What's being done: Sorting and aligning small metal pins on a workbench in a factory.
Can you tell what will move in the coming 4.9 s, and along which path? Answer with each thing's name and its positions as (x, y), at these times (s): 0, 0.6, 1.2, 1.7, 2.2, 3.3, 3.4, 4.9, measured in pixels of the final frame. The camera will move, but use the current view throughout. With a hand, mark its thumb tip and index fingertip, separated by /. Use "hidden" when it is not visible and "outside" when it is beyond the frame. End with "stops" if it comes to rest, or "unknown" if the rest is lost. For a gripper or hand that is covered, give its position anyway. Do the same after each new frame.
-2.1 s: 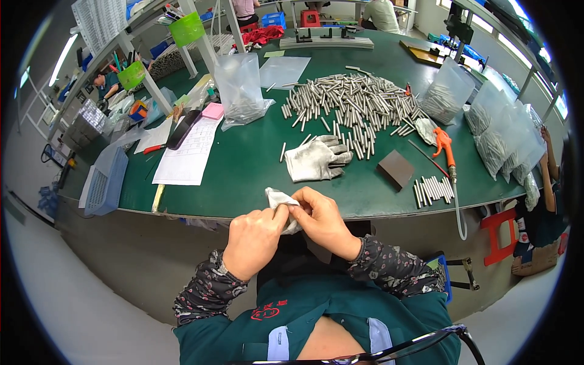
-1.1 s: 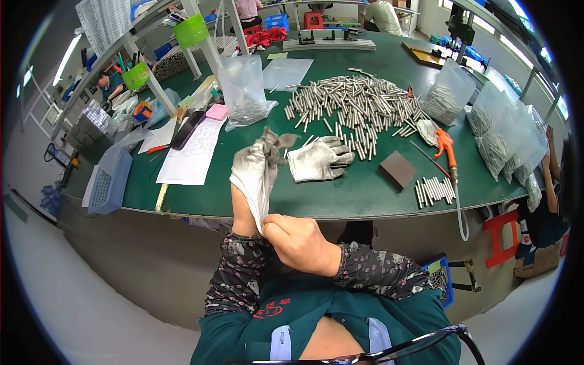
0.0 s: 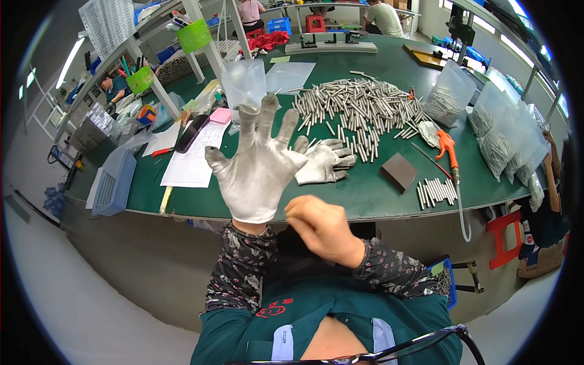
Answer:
left hand: (205, 149)/(252, 102) (226, 163)/(278, 128) (248, 163)/(319, 140) (285, 167)/(333, 164) (285, 180)/(323, 144) (230, 174)/(304, 136) (227, 185)/(305, 149) (300, 180)/(291, 176)
right hand: (290, 219)/(293, 210) (345, 164)/(340, 168) (341, 156)/(336, 147) (330, 181)/(335, 162) (328, 183)/(339, 169) (306, 218)/(294, 213) (307, 221)/(293, 212) (312, 223)/(320, 220)

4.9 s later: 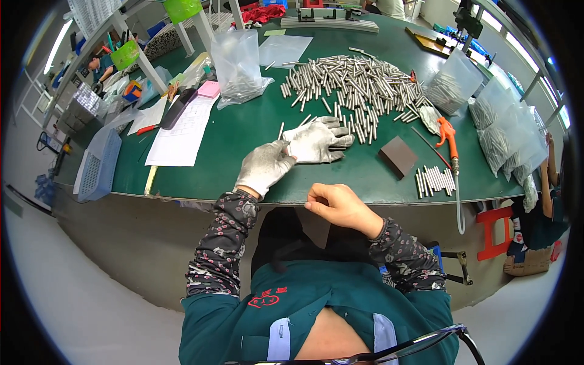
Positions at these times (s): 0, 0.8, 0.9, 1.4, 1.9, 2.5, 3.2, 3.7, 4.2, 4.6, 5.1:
left hand: (294, 159)/(285, 153) (319, 143)/(322, 148) (322, 149)/(325, 149) (326, 169)/(320, 153) (328, 175)/(323, 159) (320, 170)/(318, 158) (354, 203)/(359, 195) (356, 205)/(360, 197) (355, 202)/(360, 193) (365, 218)/(370, 210) (353, 203)/(356, 187)
right hand: (306, 206)/(314, 203) (314, 177)/(326, 146) (321, 170)/(324, 157) (326, 172)/(325, 166) (340, 155)/(338, 156) (323, 187)/(325, 177) (326, 145)/(307, 136) (328, 132)/(311, 128) (339, 107)/(314, 99) (349, 107)/(313, 102) (429, 125)/(371, 83)

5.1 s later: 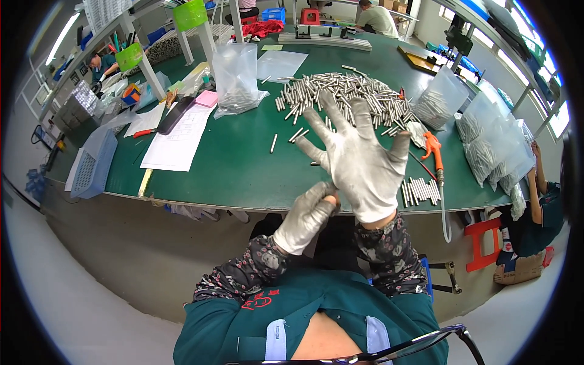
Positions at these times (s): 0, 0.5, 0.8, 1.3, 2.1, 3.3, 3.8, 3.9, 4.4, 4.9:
left hand: (342, 208)/(345, 195) (358, 248)/(373, 235) (354, 249)/(359, 242) (348, 236)/(358, 187) (332, 246)/(361, 208) outside outside unknown
right hand: (414, 134)/(361, 97) (451, 181)/(401, 109) (435, 175)/(376, 124) (357, 226)/(330, 143) (315, 233)/(301, 180) (493, 356)/(479, 344) unknown

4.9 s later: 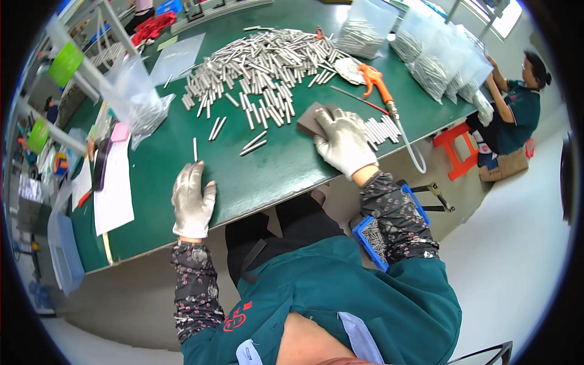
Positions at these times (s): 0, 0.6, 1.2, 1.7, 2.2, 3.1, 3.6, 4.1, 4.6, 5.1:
small bunch of metal pins: (362, 141) (362, 141) (352, 140) (343, 144) (346, 144) (347, 137) (347, 137) (271, 145) (270, 150) (269, 151)
left hand: (210, 184)/(200, 164) (199, 189)/(191, 172) (194, 188)/(189, 172) (203, 189)/(198, 173) (206, 190)/(200, 173) (206, 188)/(200, 173) (205, 189)/(199, 173) (282, 154)/(271, 141) (275, 153)/(269, 147) (273, 156)/(269, 146)
right hand: (321, 137)/(322, 114) (389, 140)/(393, 134) (354, 154)/(360, 152) (353, 153)/(354, 152) (346, 150)/(346, 143) (345, 145)/(345, 137) (344, 145)/(343, 138) (276, 159)/(274, 147) stops

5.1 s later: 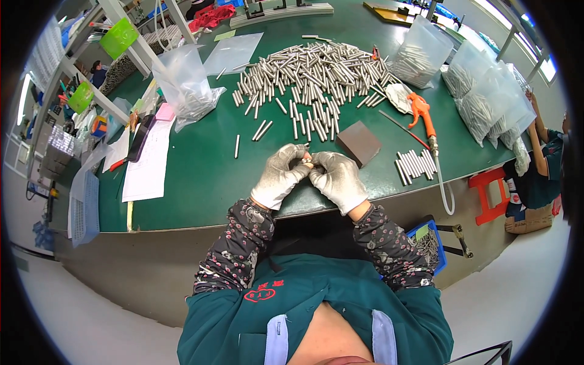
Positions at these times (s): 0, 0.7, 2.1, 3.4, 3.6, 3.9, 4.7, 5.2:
brown rectangular block: (359, 143) (359, 143) (359, 143) (359, 143) (359, 143) (359, 143) (356, 141) (393, 131)
small bunch of metal pins: (308, 163) (307, 164) (305, 159) (400, 165) (396, 168) (397, 163) (404, 164) (409, 164)
left hand: (310, 168)/(308, 158) (309, 172)/(309, 160) (308, 160)/(304, 155) (309, 173)/(313, 165) (309, 175)/(313, 166) (308, 176)/(312, 166) (311, 175)/(313, 166) (318, 152)/(311, 109)
right hand: (312, 170)/(312, 162) (311, 171)/(313, 163) (308, 169)/(311, 165) (397, 175)/(408, 176) (394, 173)/(406, 164) (399, 171)/(398, 152) (367, 164)/(372, 129) (339, 135)/(337, 112)

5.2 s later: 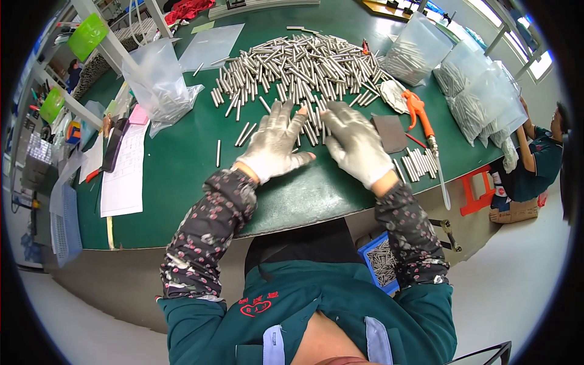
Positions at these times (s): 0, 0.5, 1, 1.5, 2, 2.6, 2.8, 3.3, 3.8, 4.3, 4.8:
large batch of metal pins: (311, 124) (306, 151) (308, 178) (316, 174) (315, 174) (309, 180) (310, 182) (315, 183) stops
left hand: (310, 155)/(302, 108) (306, 189)/(304, 146) (303, 212)/(310, 170) (312, 214)/(322, 175) (308, 217)/(322, 179) (312, 211)/(308, 170) (313, 210)/(307, 170) (314, 212)/(307, 173) (313, 211)/(310, 173) (321, 204)/(316, 167) (318, 201)/(314, 167)
right hand: (332, 138)/(331, 112) (315, 171)/(313, 145) (331, 200)/(329, 170) (331, 199)/(328, 179) (335, 177)/(326, 153) (341, 167)/(318, 158) (341, 172)/(326, 165) (341, 183)/(329, 169) (341, 197)/(328, 182) (332, 199)/(330, 177) (334, 191)/(332, 175)

